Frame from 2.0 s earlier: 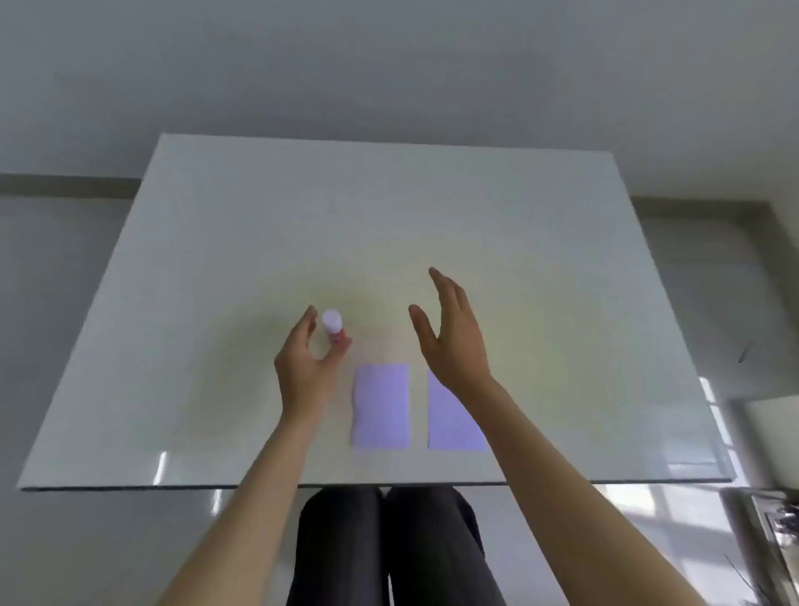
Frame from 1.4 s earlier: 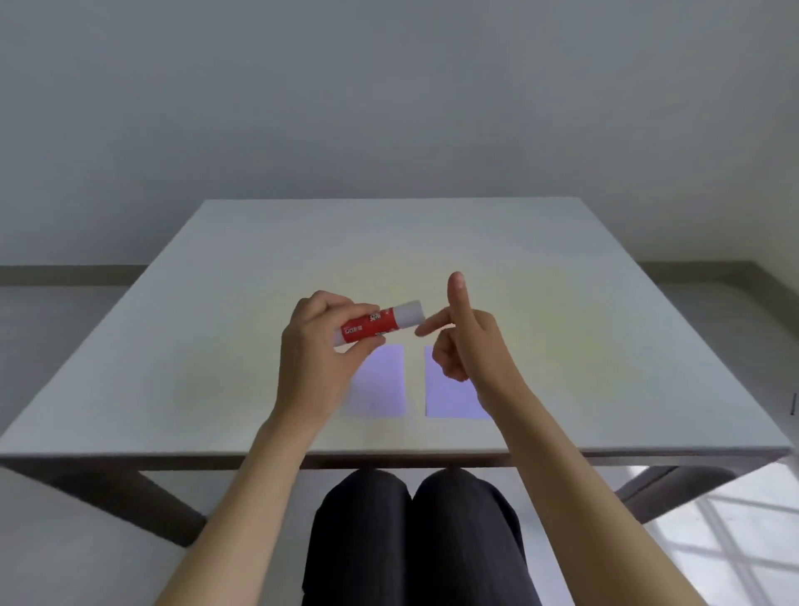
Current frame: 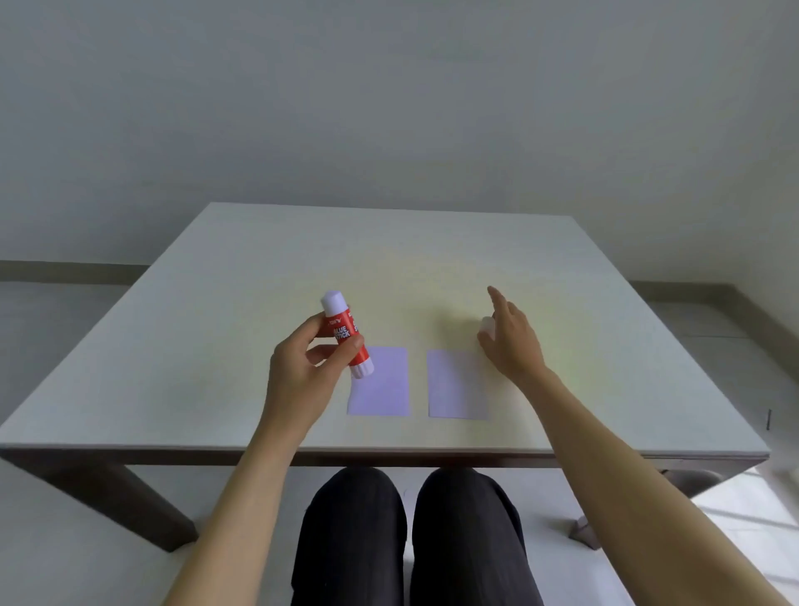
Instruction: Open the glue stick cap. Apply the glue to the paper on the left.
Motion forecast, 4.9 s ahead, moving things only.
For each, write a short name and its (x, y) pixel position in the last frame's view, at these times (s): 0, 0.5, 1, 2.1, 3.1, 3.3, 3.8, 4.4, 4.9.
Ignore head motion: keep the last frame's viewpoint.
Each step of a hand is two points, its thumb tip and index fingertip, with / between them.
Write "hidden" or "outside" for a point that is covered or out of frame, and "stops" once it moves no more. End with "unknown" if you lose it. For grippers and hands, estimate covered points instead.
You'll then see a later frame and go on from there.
red and white glue stick: (347, 335) (393, 337) (409, 333) (412, 345) (420, 351) (396, 344) (410, 340) (424, 377) (434, 397)
left hand: (357, 335)/(356, 317) (394, 330)/(399, 329) (413, 328)/(413, 324) (425, 345)/(423, 335) (356, 377)/(354, 329) (368, 392)/(367, 337) (364, 393)/(367, 329) (366, 403)/(367, 338) (365, 405)/(366, 338)
right hand: (485, 332)/(494, 290) (414, 357)/(401, 342) (438, 333)/(424, 379) (420, 362)/(426, 397) (423, 351)/(414, 345) (397, 343)/(393, 340) (406, 341)/(402, 338) (425, 381)/(413, 366) (429, 407)/(416, 393)

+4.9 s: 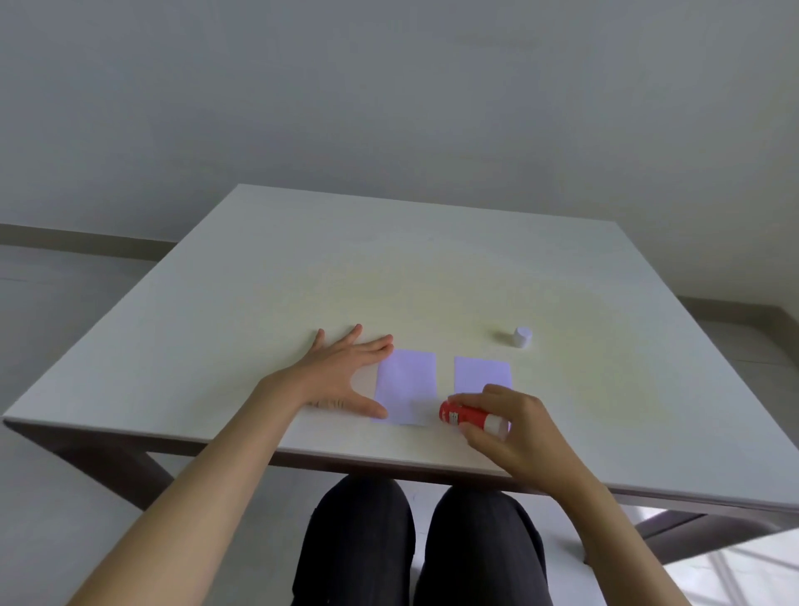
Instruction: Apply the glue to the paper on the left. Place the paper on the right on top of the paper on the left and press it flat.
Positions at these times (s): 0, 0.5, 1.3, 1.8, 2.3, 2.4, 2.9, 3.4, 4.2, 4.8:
red and white glue stick: (467, 416) (415, 408) (422, 357) (360, 294) (356, 301) stops
pale purple paper slip: (404, 387) (404, 387) (404, 387) (404, 387) (404, 392) (400, 414) (464, 353) (492, 369) (487, 391) (482, 397)
left hand: (387, 412)/(391, 339) (389, 418)/(392, 339) (429, 357)/(431, 348) (364, 293)/(362, 289) (367, 318)/(351, 301) (367, 319)/(319, 279) (412, 363)/(419, 375) (452, 367)/(446, 342) (451, 384)/(437, 349) (459, 389)/(469, 354)
right hand: (458, 423)/(444, 406) (410, 410)/(402, 396) (434, 372)/(434, 354) (374, 448)/(390, 421) (361, 475)/(395, 443) (377, 472)/(398, 458) (501, 373)/(503, 380) (526, 392)/(524, 403) (517, 413)/(523, 424) (517, 418)/(503, 384)

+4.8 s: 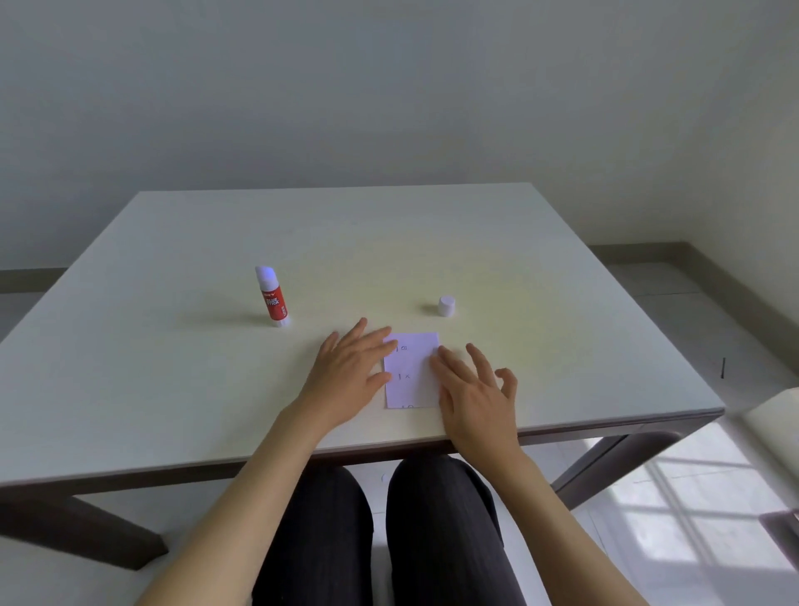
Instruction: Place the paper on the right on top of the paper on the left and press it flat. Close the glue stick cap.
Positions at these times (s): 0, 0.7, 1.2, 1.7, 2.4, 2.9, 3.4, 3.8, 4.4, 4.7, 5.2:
red and white glue stick: (273, 297) (273, 297) (273, 297) (273, 297) (273, 297) (273, 297) (272, 296) (333, 301) (336, 292) stops
pale purple paper slip: (412, 370) (365, 370) stops
left hand: (390, 366)/(396, 331) (357, 401)/(349, 335) (356, 402)/(348, 333) (357, 403)/(349, 334) (356, 404)/(349, 334) (356, 403)/(347, 330) (281, 292)/(276, 292) (329, 289)/(337, 282) (333, 277)/(343, 278) (341, 275)/(342, 273) (341, 262)/(332, 281)
right hand: (446, 384)/(432, 353) (350, 394)/(354, 349) (354, 373)/(365, 324) (346, 434)/(352, 365) (366, 379)/(378, 327) (345, 407)/(355, 344) (377, 368)/(415, 306) (382, 304)/(347, 335) (367, 300)/(332, 333) (345, 315)/(368, 302) (371, 313)/(372, 314)

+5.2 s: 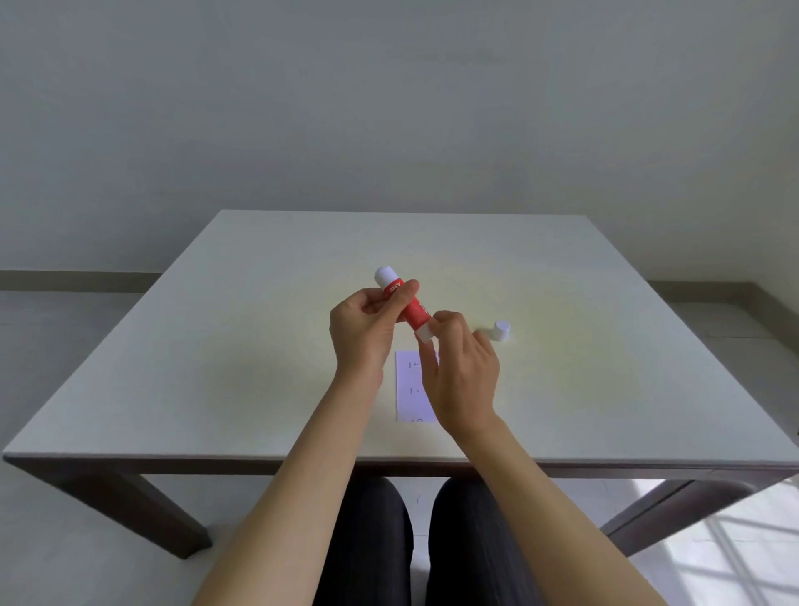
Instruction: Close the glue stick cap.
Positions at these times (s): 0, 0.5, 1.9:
red and white glue stick: (407, 305) (368, 320) (388, 352)
small white glue cap: (501, 331) (502, 335) (412, 340)
left hand: (413, 282)/(402, 299) (391, 322)/(376, 314) (408, 355)/(381, 345)
right hand: (435, 331)/(439, 332) (507, 345)/(500, 328) (398, 340)/(400, 325)

